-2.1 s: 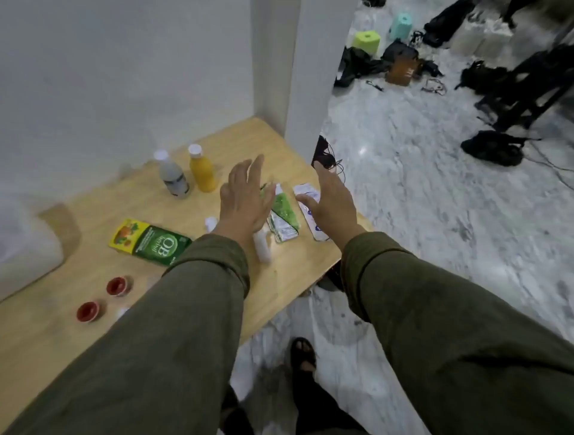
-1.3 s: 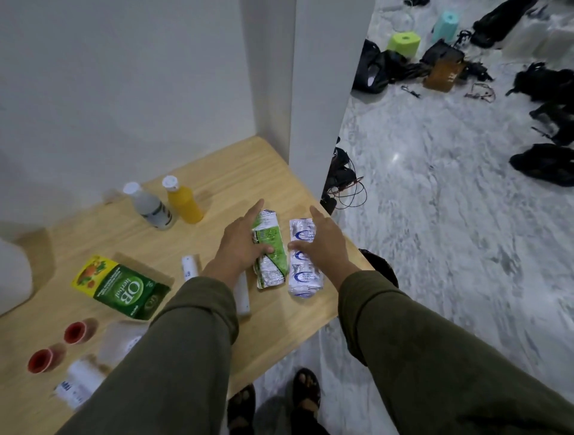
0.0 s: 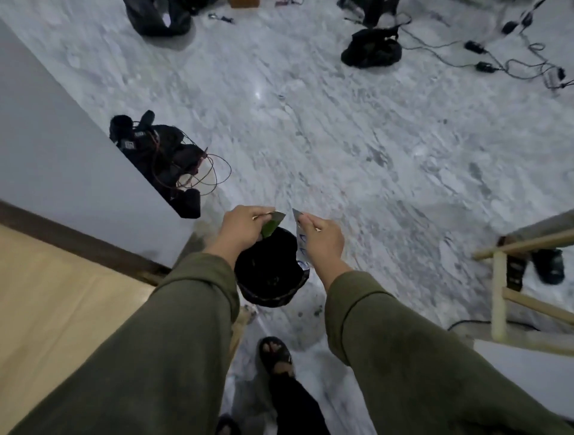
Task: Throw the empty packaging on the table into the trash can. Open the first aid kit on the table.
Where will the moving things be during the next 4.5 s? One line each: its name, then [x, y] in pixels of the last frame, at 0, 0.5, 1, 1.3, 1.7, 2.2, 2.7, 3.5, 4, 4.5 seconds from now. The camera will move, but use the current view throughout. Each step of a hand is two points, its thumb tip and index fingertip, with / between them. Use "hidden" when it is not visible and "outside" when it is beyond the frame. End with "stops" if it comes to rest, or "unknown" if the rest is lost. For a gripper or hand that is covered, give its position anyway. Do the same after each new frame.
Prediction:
green and white medicine wrapper: [272, 223] [273, 260] [273, 260] [273, 260] hidden hidden hidden hidden hidden hidden
white and blue medicine strip: [301, 240] [266, 277] [266, 277] [266, 277] hidden hidden hidden hidden hidden hidden
left hand: [270, 216]/[274, 210] [271, 238]/[252, 196] [213, 220]/[164, 128] outside unknown
right hand: [302, 217]/[298, 216] [287, 212]/[301, 210] [253, 175]/[281, 152] [60, 265]/[151, 155] unknown

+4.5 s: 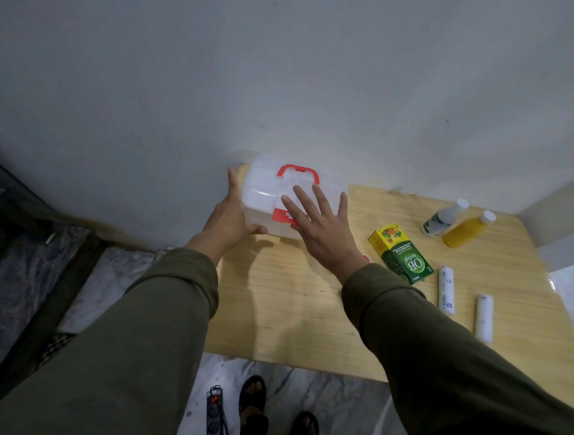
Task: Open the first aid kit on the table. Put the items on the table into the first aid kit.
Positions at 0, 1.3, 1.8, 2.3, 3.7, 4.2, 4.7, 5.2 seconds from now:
clear first aid kit lid with red handle: [294, 187] [297, 129] [294, 131] [304, 132] stops
green and yellow medicine box: [401, 254] hidden hidden hidden [405, 234] [359, 180] [329, 186] [319, 195]
left hand: [268, 228]/[229, 166] [278, 214]/[245, 175] [279, 213]/[244, 175] [289, 210]/[252, 167] [339, 235]/[309, 197] [297, 208]/[263, 172] [277, 213]/[249, 174] [280, 217]/[250, 172]
right hand: [299, 225]/[290, 193] [292, 131]/[311, 96] [301, 130]/[310, 102] [315, 130]/[323, 99] [405, 242]/[439, 199] [366, 183]/[386, 156] [329, 192]/[352, 164] [317, 202]/[335, 167]

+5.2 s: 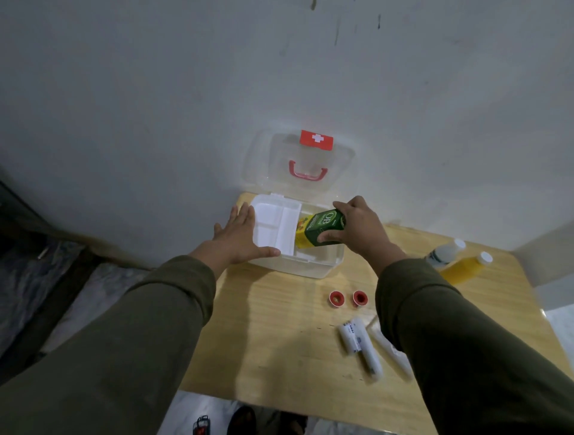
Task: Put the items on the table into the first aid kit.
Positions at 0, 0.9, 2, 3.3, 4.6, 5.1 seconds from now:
green and yellow medicine box: [318, 229] [304, 230] [298, 240] [298, 241] [301, 232] [301, 232]
translucent flat plastic bottle: [389, 345] [389, 345] [389, 345] [389, 345] [389, 345] [397, 324]
left hand: [279, 252]/[250, 204] [277, 251]/[251, 204] [277, 251]/[250, 204] [278, 251]/[250, 203] [311, 275]/[293, 229] [311, 278]/[292, 229]
right hand: [316, 239]/[334, 203] [306, 243]/[298, 209] [291, 213]/[312, 186] [301, 203]/[311, 191] [382, 360]/[405, 303] [390, 342]/[417, 288]

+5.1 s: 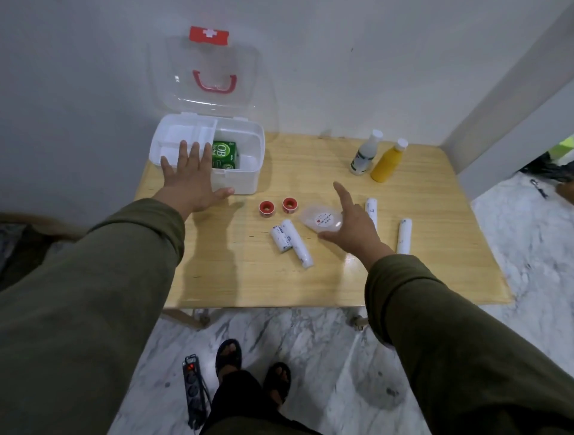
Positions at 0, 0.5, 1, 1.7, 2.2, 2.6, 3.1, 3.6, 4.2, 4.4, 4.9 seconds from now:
translucent flat plastic bottle: [325, 220] [292, 126] [234, 139] [221, 158] [217, 164] [220, 167] stops
left hand: [233, 189]/[206, 143] [222, 175]/[188, 127] [204, 178]/[178, 129] [206, 177]/[177, 130] [206, 179]/[178, 130] [206, 180]/[178, 130] [206, 159]/[183, 118] [303, 147]/[298, 105] [366, 151]/[374, 125] [371, 146]/[378, 128] [376, 137]/[376, 129]
right hand: [317, 234]/[337, 181] [272, 124]/[320, 74] [213, 149]/[232, 99] [198, 152]/[214, 123] [199, 127]/[208, 124] [197, 142]/[209, 131] [219, 127]/[224, 98] [344, 134]/[351, 104] [399, 156]/[402, 141] [398, 152]/[397, 141] [390, 146]/[395, 139]

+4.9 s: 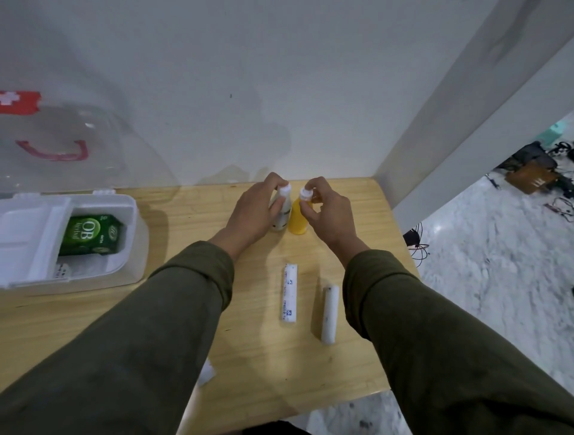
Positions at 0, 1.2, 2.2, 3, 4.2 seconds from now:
clear bottle with white cap and dark label: [282, 209] [95, 193] [108, 218] [112, 207] [112, 207]
yellow bottle with white cap: [300, 213] [99, 210] [106, 238] [111, 238] [111, 238]
left hand: [283, 195]/[283, 183] [69, 167]/[74, 155] [92, 209]/[92, 199] [100, 186]/[105, 168] [300, 290]/[295, 265]
right hand: [302, 203]/[307, 193] [96, 181]/[112, 168] [99, 227]/[100, 189] [132, 233]/[146, 184] [326, 295]/[330, 281]

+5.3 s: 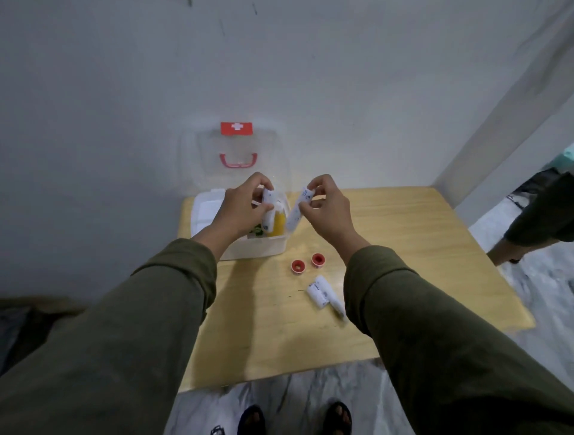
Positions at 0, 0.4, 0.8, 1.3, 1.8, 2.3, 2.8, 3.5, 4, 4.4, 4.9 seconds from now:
white gauze roll with blue print: [268, 210] [263, 219] [268, 225] [272, 227] [271, 226] [270, 224] [270, 224] [270, 224] [270, 224] [270, 224] hidden
white gauze roll: [300, 209] [283, 215] [281, 218] [284, 228] [283, 229] [283, 229] [283, 229] [283, 229] [283, 229] [283, 229] hidden
red medical tape roll: [298, 266] [298, 266] [298, 266] [298, 266] [298, 266] [298, 266] [298, 266] [298, 266] [299, 266] [287, 253] [202, 207]
red medical tape roll: [317, 259] [317, 259] [317, 259] [317, 259] [317, 259] [317, 259] [317, 259] [317, 259] [320, 254] [323, 221] [235, 200]
left hand: [274, 204]/[271, 191] [268, 216]/[266, 205] [269, 230]/[269, 222] [264, 230]/[272, 223] [266, 233]/[272, 215] [267, 233]/[271, 214] [282, 221]/[284, 201] [302, 279]/[286, 258] [307, 275]/[295, 260] [295, 264]/[282, 245] [206, 216]/[202, 195]
right hand: [302, 202]/[309, 190] [282, 213]/[285, 202] [282, 218]/[283, 209] [285, 228]/[285, 226] [287, 230]/[288, 221] [289, 231]/[289, 217] [316, 229]/[313, 204] [317, 266]/[318, 247] [317, 262]/[318, 250] [317, 231]/[322, 217] [228, 211]/[234, 195]

